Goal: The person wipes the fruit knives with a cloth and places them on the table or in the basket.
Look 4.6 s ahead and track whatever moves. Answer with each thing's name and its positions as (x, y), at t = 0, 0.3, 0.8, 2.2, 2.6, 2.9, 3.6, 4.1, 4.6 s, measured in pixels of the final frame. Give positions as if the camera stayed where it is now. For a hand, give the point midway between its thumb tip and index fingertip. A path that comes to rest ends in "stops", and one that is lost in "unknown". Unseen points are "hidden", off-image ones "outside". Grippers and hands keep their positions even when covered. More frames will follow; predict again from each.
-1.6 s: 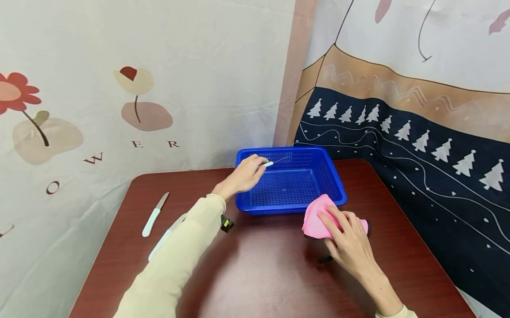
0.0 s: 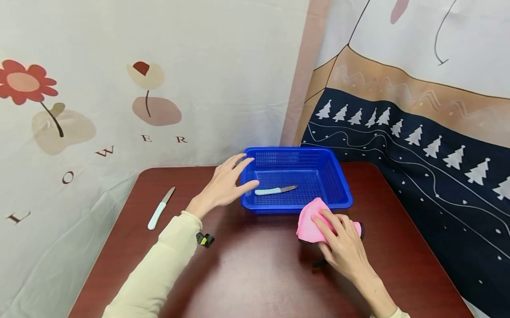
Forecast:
fruit knife with pale blue handle: (172, 229) (172, 229) (172, 229) (172, 229) (175, 224) (187, 211) (239, 198) (254, 193) (256, 193)
pink cloth: (320, 222) (310, 223) (300, 223) (293, 225) (294, 224) (293, 221) (282, 211) (274, 209) (277, 207)
left hand: (248, 170) (223, 175) (182, 201) (162, 233) (163, 227) (174, 215) (229, 201) (248, 200) (250, 202)
right hand: (312, 228) (302, 228) (291, 229) (284, 231) (285, 230) (285, 227) (275, 218) (265, 215) (265, 214)

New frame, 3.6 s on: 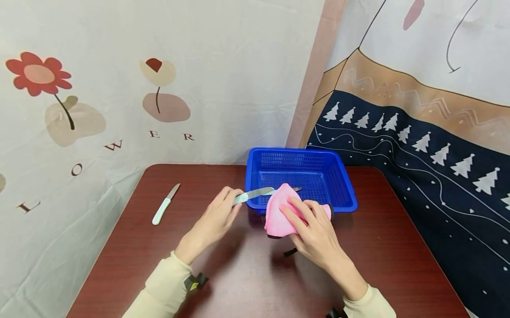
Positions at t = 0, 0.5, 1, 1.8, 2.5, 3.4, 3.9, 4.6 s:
fruit knife with pale blue handle: (245, 197) (261, 192) (262, 192) (261, 197) (260, 197) (260, 197) (259, 197) (250, 190)
pink cloth: (288, 211) (280, 209) (283, 208) (302, 199) (296, 201) (275, 206) (287, 200) (308, 189)
left hand: (234, 199) (254, 199) (256, 201) (249, 199) (247, 198) (249, 200) (247, 200) (237, 193)
right hand: (281, 218) (270, 215) (271, 214) (292, 206) (286, 207) (264, 212) (276, 207) (298, 195)

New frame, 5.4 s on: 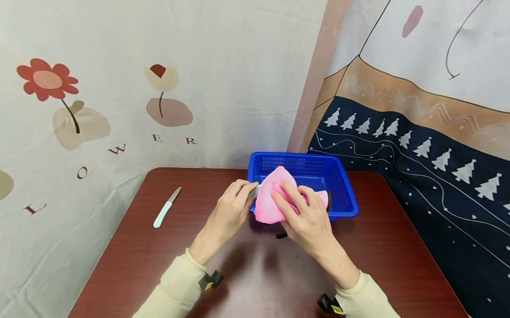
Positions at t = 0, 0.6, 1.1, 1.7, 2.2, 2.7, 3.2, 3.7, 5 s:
fruit knife with pale blue handle: (257, 190) (257, 189) (257, 188) (250, 189) (252, 190) (260, 189) (267, 189) (258, 191) (250, 191)
pink cloth: (280, 196) (272, 196) (287, 189) (314, 182) (303, 188) (274, 200) (272, 200) (285, 194) (305, 188)
left hand: (248, 191) (247, 190) (246, 191) (238, 192) (240, 192) (246, 192) (246, 193) (246, 194) (237, 193)
right hand: (270, 203) (262, 202) (276, 197) (303, 187) (292, 193) (264, 206) (261, 207) (273, 201) (292, 194)

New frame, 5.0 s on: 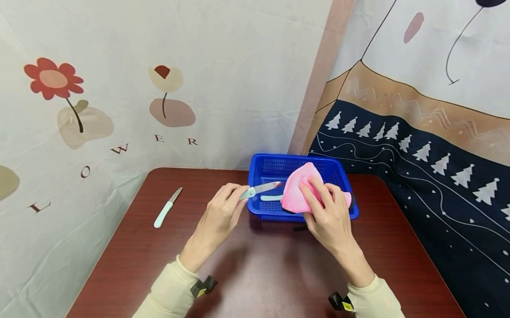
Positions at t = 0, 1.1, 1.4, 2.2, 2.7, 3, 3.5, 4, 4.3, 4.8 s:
fruit knife with pale blue handle: (253, 192) (266, 192) (258, 194) (255, 194) (254, 194) (255, 195) (261, 201) (269, 200) (269, 201) (262, 210)
pink cloth: (307, 190) (274, 206) (282, 200) (314, 188) (319, 191) (314, 193) (297, 202) (275, 219) (277, 214) (288, 205)
left hand: (240, 194) (247, 196) (248, 197) (243, 197) (242, 197) (246, 199) (253, 208) (255, 216) (253, 217) (253, 220)
right hand: (294, 196) (262, 212) (271, 207) (303, 194) (307, 196) (302, 198) (286, 209) (266, 223) (267, 220) (277, 211)

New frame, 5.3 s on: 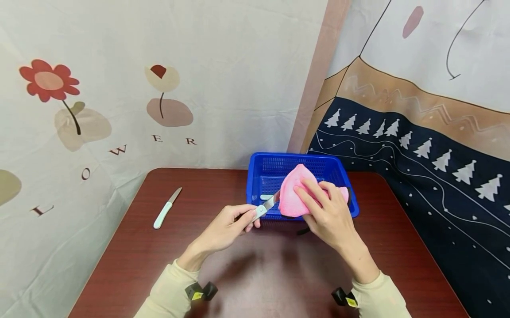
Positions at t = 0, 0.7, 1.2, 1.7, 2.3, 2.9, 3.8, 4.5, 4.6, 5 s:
pink cloth: (303, 192) (293, 201) (272, 221) (276, 216) (291, 201) (309, 187) (273, 218) (286, 206) (287, 204) (301, 193)
right hand: (292, 199) (283, 207) (263, 226) (267, 222) (280, 208) (297, 193) (263, 225) (275, 213) (276, 211) (290, 200)

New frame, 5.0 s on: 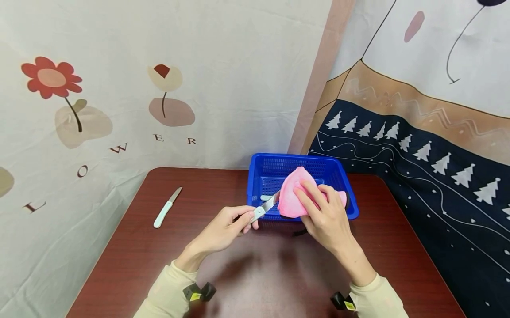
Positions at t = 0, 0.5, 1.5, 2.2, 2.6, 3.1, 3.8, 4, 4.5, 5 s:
fruit knife with pale blue handle: (261, 210) (260, 208) (268, 205) (259, 212) (264, 213) (271, 213) (279, 185) (281, 177) (289, 169) (291, 167)
pink cloth: (302, 193) (307, 191) (273, 221) (285, 209) (293, 205) (322, 197) (349, 213) (350, 216) (351, 222) (346, 226)
left hand: (249, 221) (248, 219) (251, 219) (251, 222) (252, 223) (258, 223) (269, 191) (271, 181) (280, 170) (283, 167)
right hand: (291, 200) (295, 197) (264, 227) (274, 216) (282, 211) (309, 203) (337, 217) (338, 221) (341, 227) (337, 231)

